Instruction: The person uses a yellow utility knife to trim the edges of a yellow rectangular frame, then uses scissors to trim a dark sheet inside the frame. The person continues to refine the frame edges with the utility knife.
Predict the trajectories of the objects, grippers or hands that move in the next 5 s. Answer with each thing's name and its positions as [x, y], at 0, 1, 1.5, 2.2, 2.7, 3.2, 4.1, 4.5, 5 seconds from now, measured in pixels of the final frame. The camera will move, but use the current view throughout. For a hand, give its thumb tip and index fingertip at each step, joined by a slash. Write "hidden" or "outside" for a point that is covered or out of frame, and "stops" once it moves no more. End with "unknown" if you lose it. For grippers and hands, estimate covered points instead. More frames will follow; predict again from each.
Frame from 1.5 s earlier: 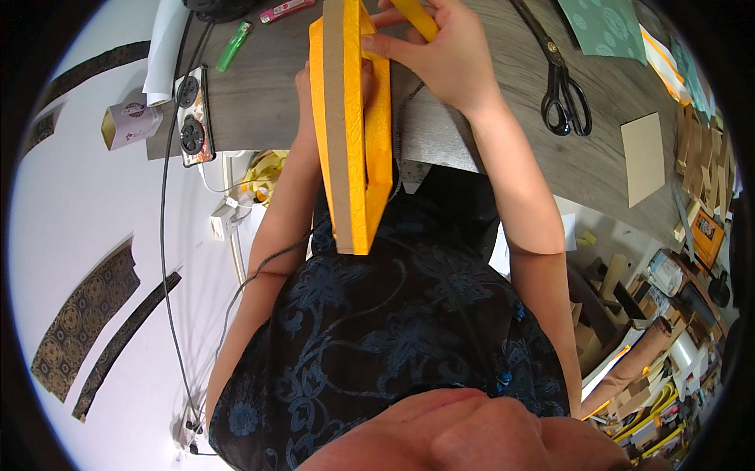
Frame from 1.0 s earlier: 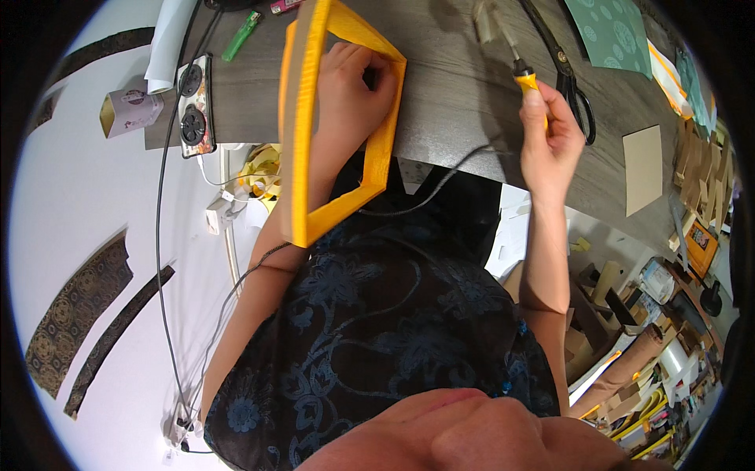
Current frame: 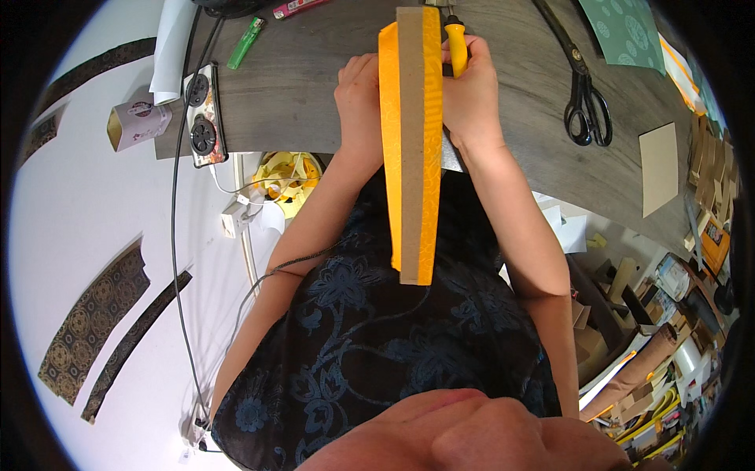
yellow fabric-covered cardboard frame: [412, 141] [369, 148] [368, 157] [370, 171] [373, 178] [373, 174] [362, 173] [370, 163] [370, 159]
yellow-handled mini craft iron: [454, 32] [444, 33] [525, 127] [496, 115] [498, 114] [498, 110] [477, 125] [472, 120] [460, 115]
left hand: [409, 77]/[400, 70] [398, 78]/[384, 73] [400, 84]/[390, 84] [399, 83]/[396, 85] [397, 88]/[393, 89] [400, 85]/[396, 86] [394, 84]/[387, 85] [393, 83]/[378, 72] [363, 86]/[377, 49]
right hand: [416, 69]/[440, 49] [414, 71]/[436, 46] [530, 134]/[536, 131] [505, 124]/[514, 120] [507, 122]/[515, 119] [506, 120]/[515, 112] [498, 153]/[490, 131] [495, 154]/[486, 127] [480, 146]/[478, 119]

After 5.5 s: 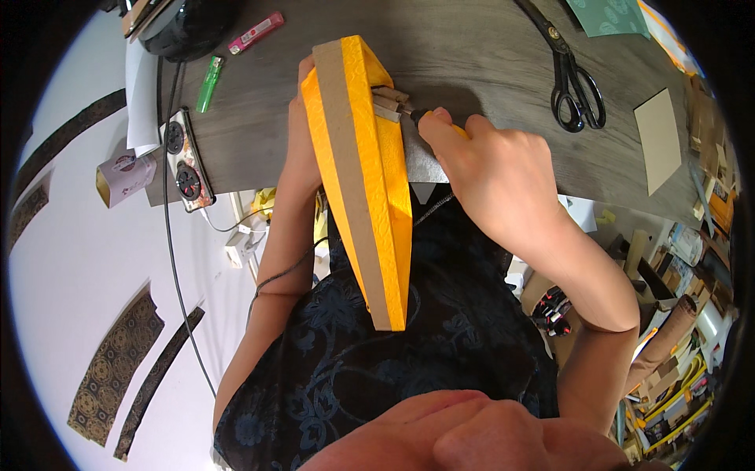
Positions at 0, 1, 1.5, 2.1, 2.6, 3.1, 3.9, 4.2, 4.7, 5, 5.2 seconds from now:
yellow fabric-covered cardboard frame: [360, 171] [332, 95] [349, 93] [350, 108] [348, 134] [341, 149] [345, 164] [342, 166] [354, 163] stops
yellow-handled mini craft iron: [427, 120] [476, 127] [422, 98] [461, 136] [538, 68] [425, 28] [432, 36] [431, 38] [429, 37] stops
left hand: [339, 105]/[351, 65] [353, 195]/[331, 187] [365, 187]/[353, 178] [359, 194]/[337, 176] [347, 206]/[333, 182] [325, 89]/[324, 70] [358, 72]/[348, 68] [358, 70]/[344, 62] [356, 62]/[341, 52] stops
right hand: [450, 137]/[444, 124] [487, 140]/[498, 136] [438, 117]/[432, 100] [475, 151]/[479, 142] [486, 114]/[517, 84] [374, 58]/[393, 22] [375, 50]/[394, 13] [377, 52]/[392, 17] [378, 56]/[392, 24] stops

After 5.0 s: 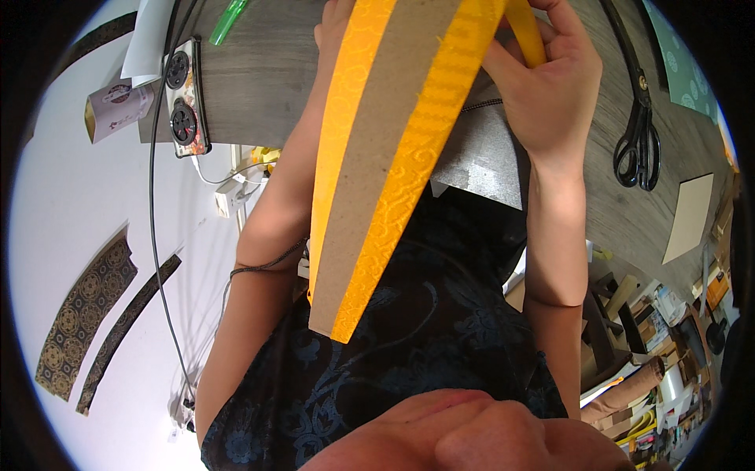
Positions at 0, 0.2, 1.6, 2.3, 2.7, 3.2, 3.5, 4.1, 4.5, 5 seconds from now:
yellow fabric-covered cardboard frame: [387, 139] [390, 139] [425, 118] [414, 107] [416, 99] [427, 52] [395, 33] [411, 36] [427, 37] [442, 44]
yellow-handled mini craft iron: [526, 29] [525, 29] [550, 113] [541, 112] [518, 97] [501, 78] [558, 110] [519, 105] [523, 89] [519, 83]
left hand: [421, 22]/[407, 4] [423, 25]/[407, 6] [496, 25]/outside [488, 22]/outside [359, 28]/outside [424, 165]/[386, 163] [337, 134]/[313, 129] [330, 129]/[307, 121] [362, 114]/[323, 99] [364, 117]/[340, 99]
right hand: [455, 26]/outside [461, 32]/[484, 2] [563, 132]/[570, 136] [543, 120]/[547, 114] [519, 113]/[529, 107] [504, 89]/[518, 81] [562, 134]/[573, 118] [532, 116]/[538, 97] [538, 101]/[540, 81] [531, 88]/[533, 75]

